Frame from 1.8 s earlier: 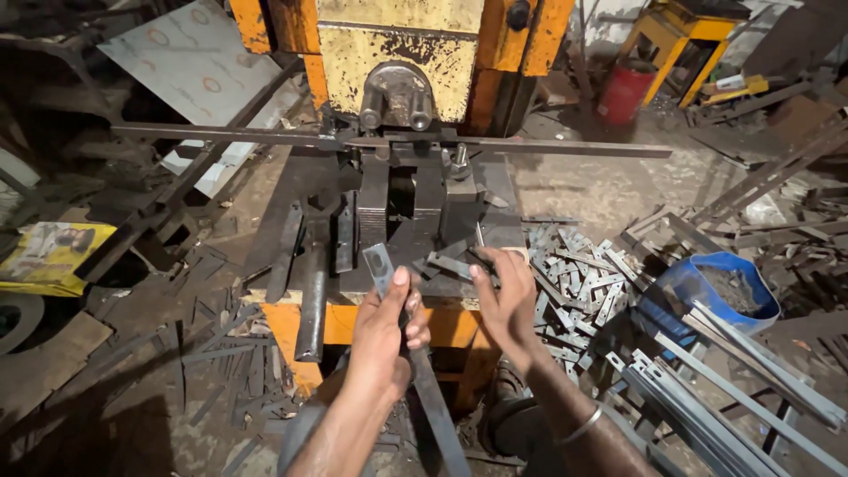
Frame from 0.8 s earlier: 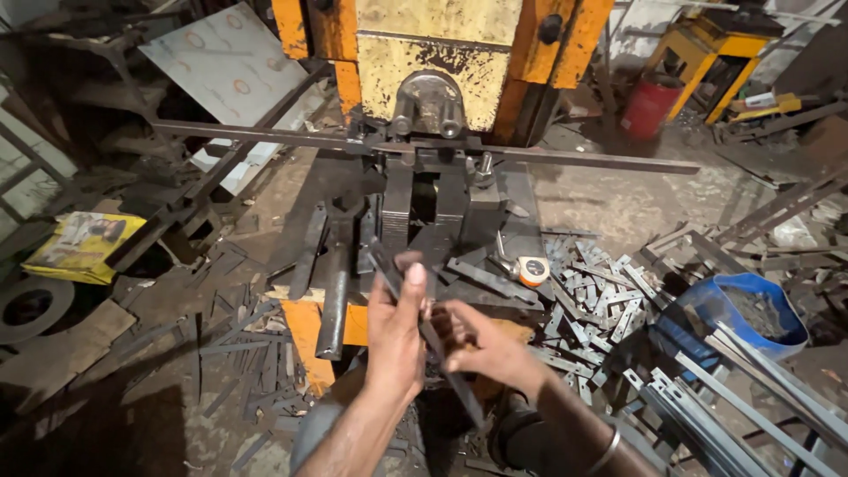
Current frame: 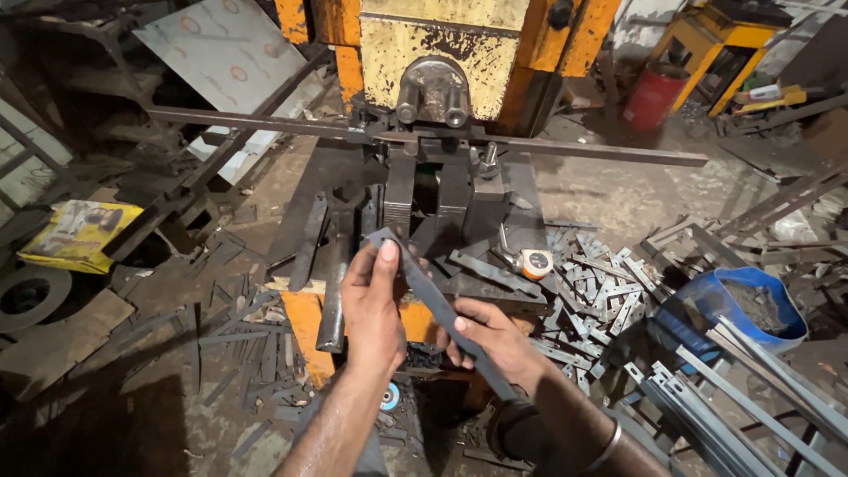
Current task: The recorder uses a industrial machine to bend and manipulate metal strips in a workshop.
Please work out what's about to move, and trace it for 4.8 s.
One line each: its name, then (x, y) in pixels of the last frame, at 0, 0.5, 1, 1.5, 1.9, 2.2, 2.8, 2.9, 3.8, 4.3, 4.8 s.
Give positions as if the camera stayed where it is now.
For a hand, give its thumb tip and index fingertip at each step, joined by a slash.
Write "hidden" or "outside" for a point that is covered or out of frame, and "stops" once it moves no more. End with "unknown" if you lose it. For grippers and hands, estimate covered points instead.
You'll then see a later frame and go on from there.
flat steel strip with slot: (444, 315) (452, 313) (491, 279) (489, 286) (403, 317) (415, 327) (388, 242) (390, 266) (390, 266) hidden hidden
large wrench with pipe handle: (337, 269) (337, 269) (337, 269) (337, 269) (337, 269) (337, 269) (337, 269) (353, 274) (831, 439) hidden hidden
left hand: (387, 248)/(399, 247) (383, 252)/(402, 239) (389, 266)/(395, 253) (396, 274)/(399, 270) (378, 298)/(397, 308) (391, 293)/(408, 299) (337, 298)/(326, 298) (343, 287)/(349, 307) (597, 368)/(577, 373) (588, 231)/(569, 219) (503, 268)/(491, 269)
right hand: (458, 321)/(443, 321) (463, 320)/(453, 320) (490, 289)/(501, 268) (486, 301)/(488, 281) (451, 367)/(456, 313) (442, 410)/(437, 410) (399, 292)/(407, 283) (409, 322)/(420, 306) (666, 391)/(658, 378) unknown

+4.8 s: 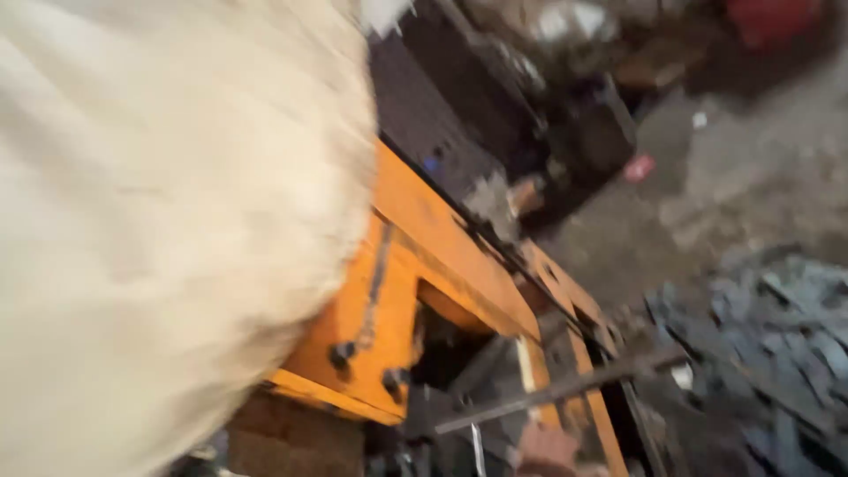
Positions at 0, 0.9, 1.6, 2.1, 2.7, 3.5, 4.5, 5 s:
large wrench with pipe handle: hidden outside outside outside outside outside (395, 471) outside
left hand: outside/(560, 475) outside outside/(465, 461) outside outside outside outside/(494, 476) (525, 469)/(476, 453)
right hand: outside/(725, 436) outside outside outside outside outside outside outside

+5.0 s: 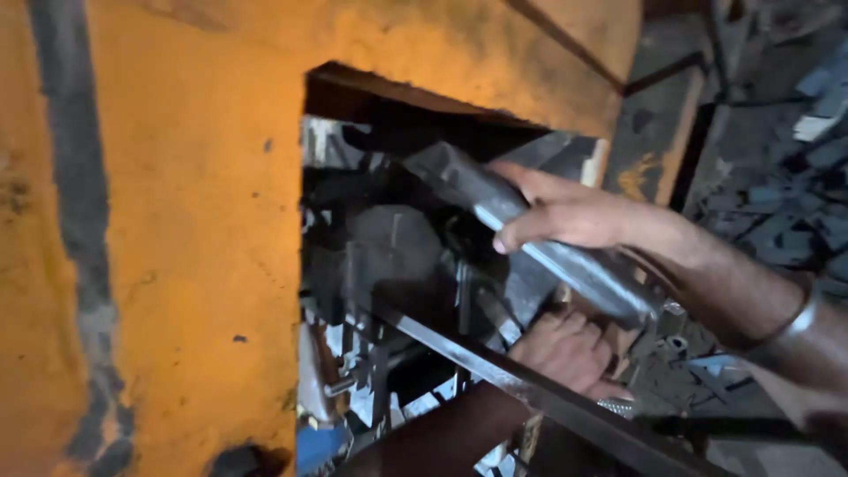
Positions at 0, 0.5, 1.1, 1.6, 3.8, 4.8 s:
large wrench with pipe handle: (504, 215) (662, 226) outside stops
left hand: (633, 405)/(607, 324) (680, 432)/(693, 358) outside (413, 255)/(424, 261) (552, 261)/(568, 260) (278, 292)/(302, 317)
right hand: (498, 245)/(477, 182) (603, 238)/(633, 195) outside (416, 401)/(446, 393) outside outside

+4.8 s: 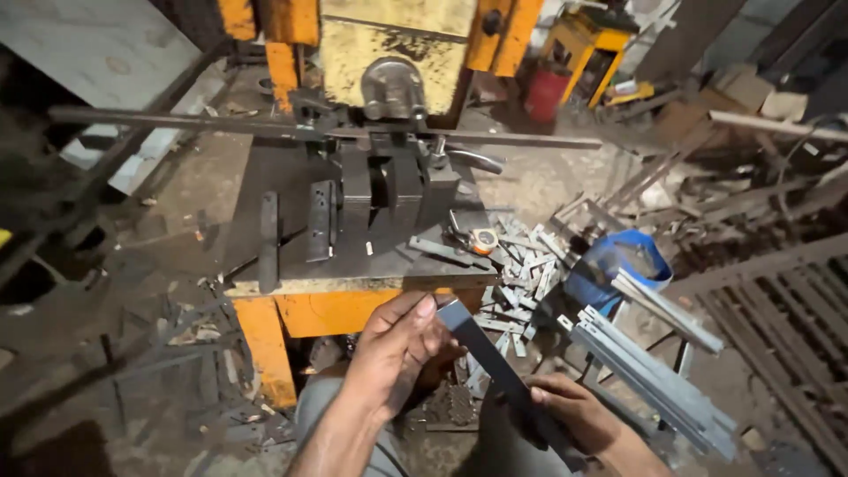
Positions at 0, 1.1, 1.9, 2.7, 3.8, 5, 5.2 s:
flat steel strip: (510, 384) (504, 338) (549, 386) (529, 182) (454, 147) stops
left hand: (428, 303)/(448, 300) (389, 265)/(409, 272) (477, 308)/(481, 291) (420, 183)/(413, 180) (413, 178)/(386, 150) (411, 173)/(377, 163) (411, 173)/(378, 163)
right hand: (533, 392)/(510, 395) (517, 335)/(502, 337) (577, 377)/(560, 376) (534, 183)/(535, 173) (454, 145)/(455, 133) (447, 143)/(452, 131) (445, 146)/(451, 134)

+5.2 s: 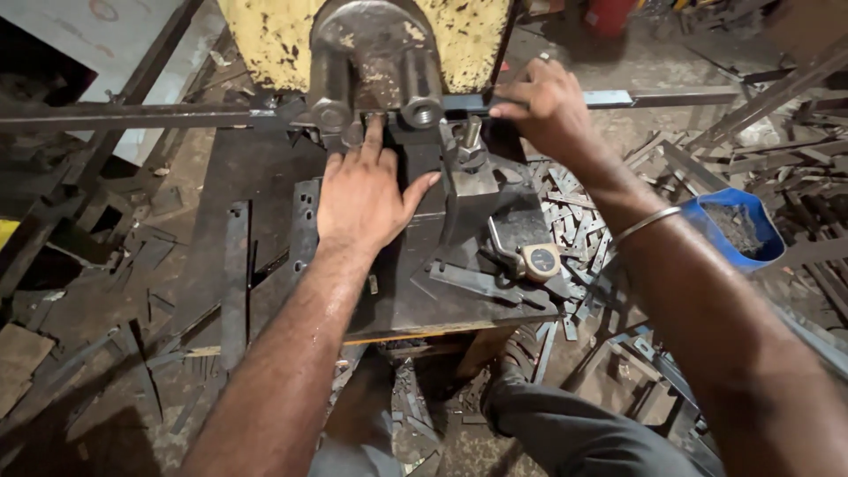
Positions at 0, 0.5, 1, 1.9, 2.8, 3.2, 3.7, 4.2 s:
flat steel strip: (493, 102) (499, 101) (496, 101) (493, 100) (486, 99) (600, 140) (650, 278) (629, 305)
left hand: (434, 178)/(383, 160) (433, 176)/(385, 163) (439, 184)/(391, 184) (436, 182)/(389, 184) (433, 181)/(385, 180) (430, 181)/(382, 180) (417, 178)/(370, 178) (417, 175)/(370, 175)
right hand: (489, 118)/(499, 94) (482, 114)/(498, 92) (482, 112)/(497, 90) (482, 112)/(497, 89) (492, 110)/(497, 85) (590, 156)/(593, 134) (659, 299)/(674, 266) (636, 332)/(652, 292)

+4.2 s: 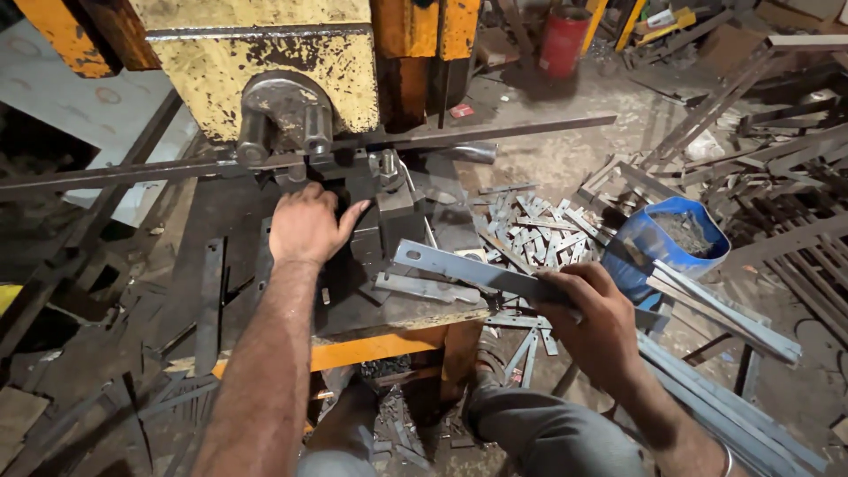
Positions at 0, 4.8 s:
right hand: (539, 307)/(544, 273) (693, 313)/(709, 282)

